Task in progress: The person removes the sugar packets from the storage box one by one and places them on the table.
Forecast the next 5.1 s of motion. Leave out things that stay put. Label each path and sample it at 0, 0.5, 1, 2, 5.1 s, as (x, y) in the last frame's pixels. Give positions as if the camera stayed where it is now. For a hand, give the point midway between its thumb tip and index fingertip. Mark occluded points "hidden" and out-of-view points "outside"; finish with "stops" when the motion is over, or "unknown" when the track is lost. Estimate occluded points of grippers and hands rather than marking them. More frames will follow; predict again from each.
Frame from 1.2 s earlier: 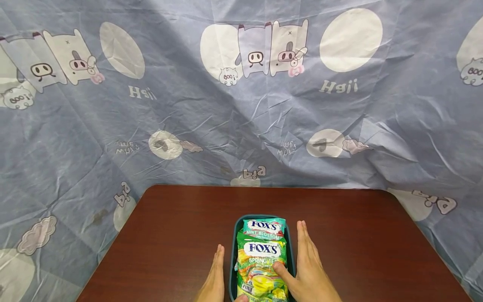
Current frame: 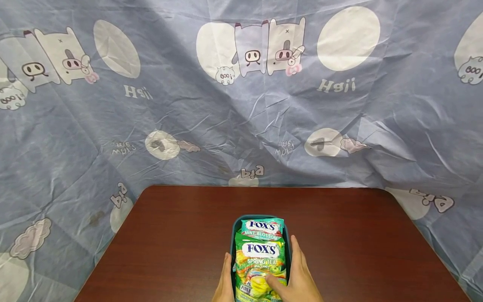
green and yellow Fox's Spring Tea candy packet: (260, 268) (260, 269) (259, 270) (257, 270) (307, 229)
right hand: (284, 254) (283, 259) (276, 261) (271, 263) (318, 225)

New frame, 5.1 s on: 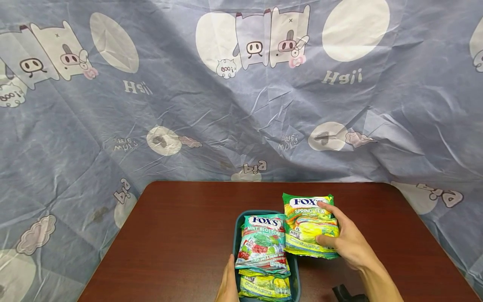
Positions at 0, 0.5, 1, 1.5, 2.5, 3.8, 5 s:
green and yellow Fox's Spring Tea candy packet: (311, 226) (320, 227) (324, 228) (317, 232) stops
right hand: (322, 221) (330, 222) (333, 222) (328, 227) (333, 229) (334, 215) (298, 226)

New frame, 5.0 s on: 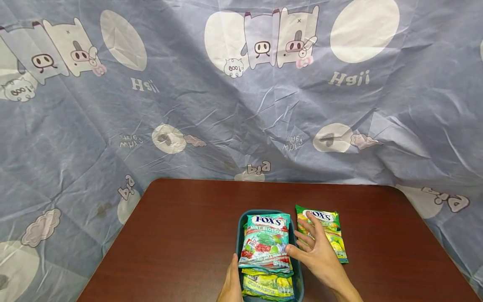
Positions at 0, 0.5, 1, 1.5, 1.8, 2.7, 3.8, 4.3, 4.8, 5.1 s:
teal Fox's Mint Blossom candy packet: (266, 243) (266, 243) (265, 242) (264, 242) (264, 244) (263, 244) (271, 241) (284, 232) (297, 228) (308, 225)
right hand: (302, 226) (289, 231) (283, 235) (279, 239) (278, 240) (275, 236) (284, 233) (297, 223) (312, 220) (322, 217)

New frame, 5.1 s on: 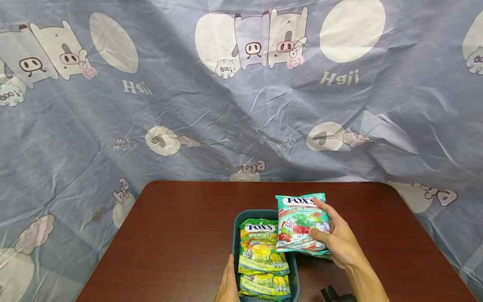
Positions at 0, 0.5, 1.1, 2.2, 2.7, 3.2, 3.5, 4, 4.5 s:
teal Fox's Mint Blossom candy packet: (303, 223) (312, 220) (330, 216) (348, 223) (350, 229) (348, 231) (347, 231) (350, 233) (350, 233)
right hand: (316, 215) (326, 211) (346, 210) (367, 218) (365, 224) (361, 228) (364, 229) (368, 221) (367, 214)

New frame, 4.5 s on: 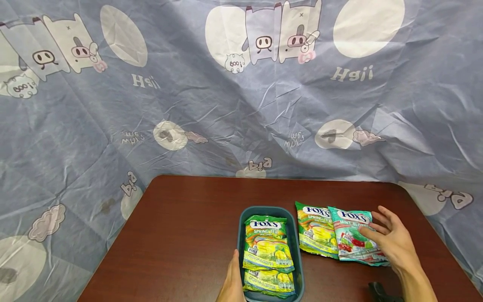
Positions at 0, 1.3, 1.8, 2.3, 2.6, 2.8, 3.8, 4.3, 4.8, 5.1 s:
right hand: (375, 215) (354, 207) (339, 212) (325, 214) (318, 217) (314, 217) (287, 228) (281, 232) stops

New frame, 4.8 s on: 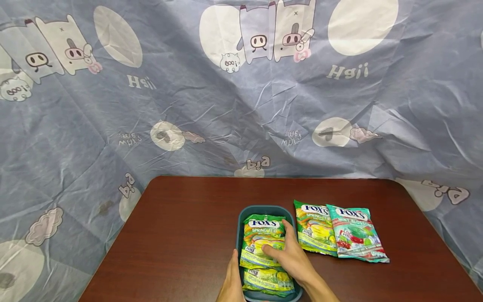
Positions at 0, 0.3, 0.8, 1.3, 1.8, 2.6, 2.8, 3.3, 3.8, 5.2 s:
green and yellow Fox's Spring Tea candy packet: (264, 242) (264, 242) (264, 242) (264, 242) (263, 244) (264, 243) (263, 243) (264, 240) (274, 237) (317, 239)
right hand: (278, 232) (280, 230) (277, 232) (272, 235) (272, 237) (274, 238) (272, 236) (275, 233) (288, 230) (333, 234)

